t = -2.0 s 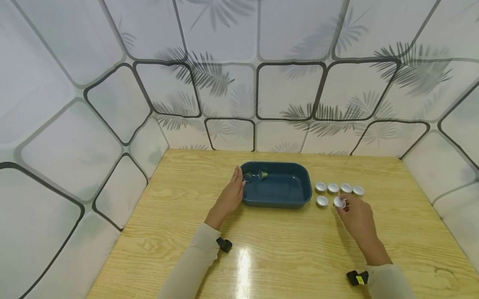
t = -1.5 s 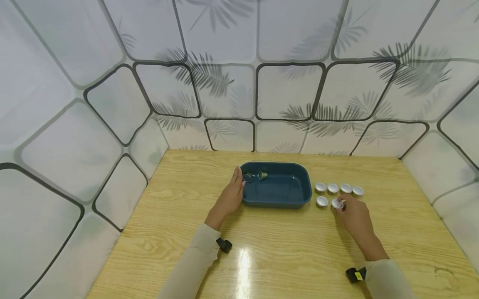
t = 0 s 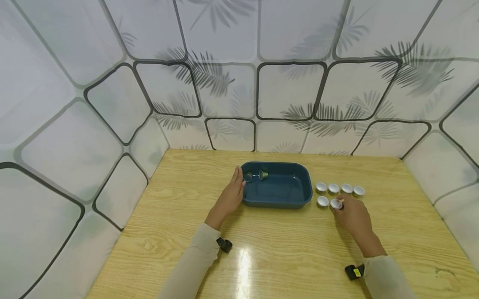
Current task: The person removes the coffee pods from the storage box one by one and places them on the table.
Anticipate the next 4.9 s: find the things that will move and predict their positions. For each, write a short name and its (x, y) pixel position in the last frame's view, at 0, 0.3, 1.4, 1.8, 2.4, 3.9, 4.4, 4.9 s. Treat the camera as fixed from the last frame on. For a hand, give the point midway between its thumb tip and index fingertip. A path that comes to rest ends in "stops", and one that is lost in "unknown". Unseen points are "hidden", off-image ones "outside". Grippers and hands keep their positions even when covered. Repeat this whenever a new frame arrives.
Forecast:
right hand: (335, 204) (336, 205) (347, 204) (335, 198) (317, 196) (300, 190) (293, 188) (289, 189)

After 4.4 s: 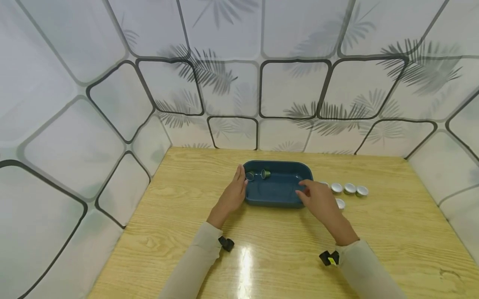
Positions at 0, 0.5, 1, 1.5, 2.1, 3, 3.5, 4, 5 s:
right hand: (296, 188) (291, 188) (288, 190) (284, 189) (282, 189) (277, 187) (276, 189) (272, 187) (268, 183)

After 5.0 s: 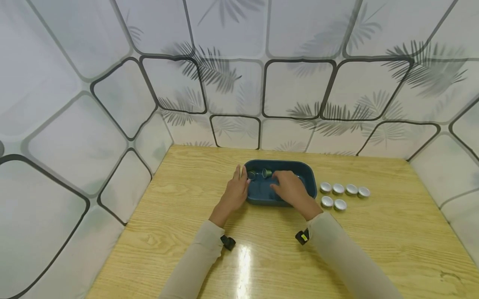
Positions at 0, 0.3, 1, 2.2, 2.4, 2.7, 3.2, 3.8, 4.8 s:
green coffee pod with white lid: (267, 173) (267, 173) (264, 174) (268, 183) (269, 183) (269, 184) (270, 183) (271, 182) (278, 182)

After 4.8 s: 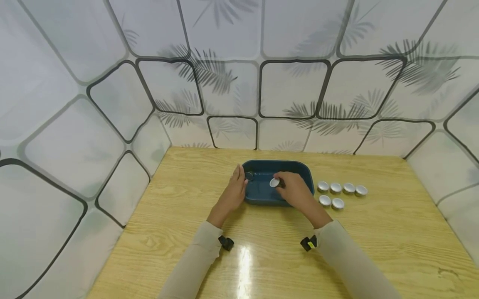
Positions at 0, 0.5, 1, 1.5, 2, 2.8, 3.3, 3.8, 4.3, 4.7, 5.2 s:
green coffee pod with white lid: (275, 182) (283, 187) (292, 190) (302, 188) (320, 188) (334, 194) (338, 197) (347, 199) (353, 200) stops
right hand: (274, 183) (282, 188) (290, 190) (300, 189) (318, 188) (330, 195) (335, 198) (343, 199) (349, 201) (352, 203) (352, 203)

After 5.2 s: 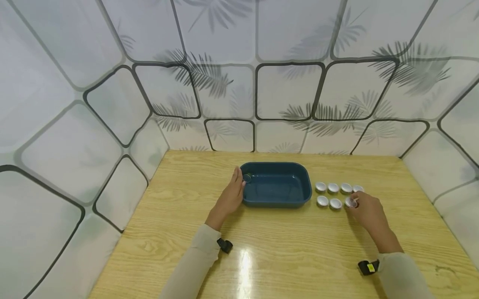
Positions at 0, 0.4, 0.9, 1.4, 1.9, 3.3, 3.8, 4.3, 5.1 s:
right hand: (349, 203) (349, 203) (350, 203) (352, 201) (326, 183) (264, 179) (256, 176) (253, 176) (251, 180)

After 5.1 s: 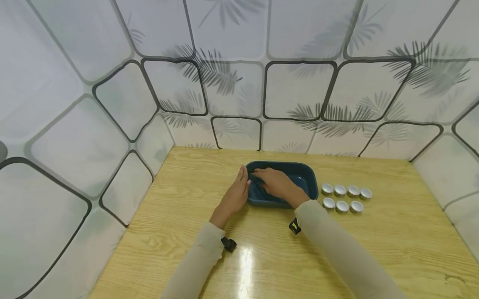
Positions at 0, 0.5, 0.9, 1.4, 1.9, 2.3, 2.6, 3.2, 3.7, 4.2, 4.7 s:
green coffee pod with white lid: (253, 176) (253, 176) (253, 177) (255, 176) (261, 182) (262, 186) (263, 186) (269, 181) (275, 183) (284, 185) (297, 189)
right hand: (257, 180) (257, 181) (254, 181) (255, 182) (261, 186) (261, 186) (262, 184) (267, 181) (272, 184) (282, 186) (296, 189)

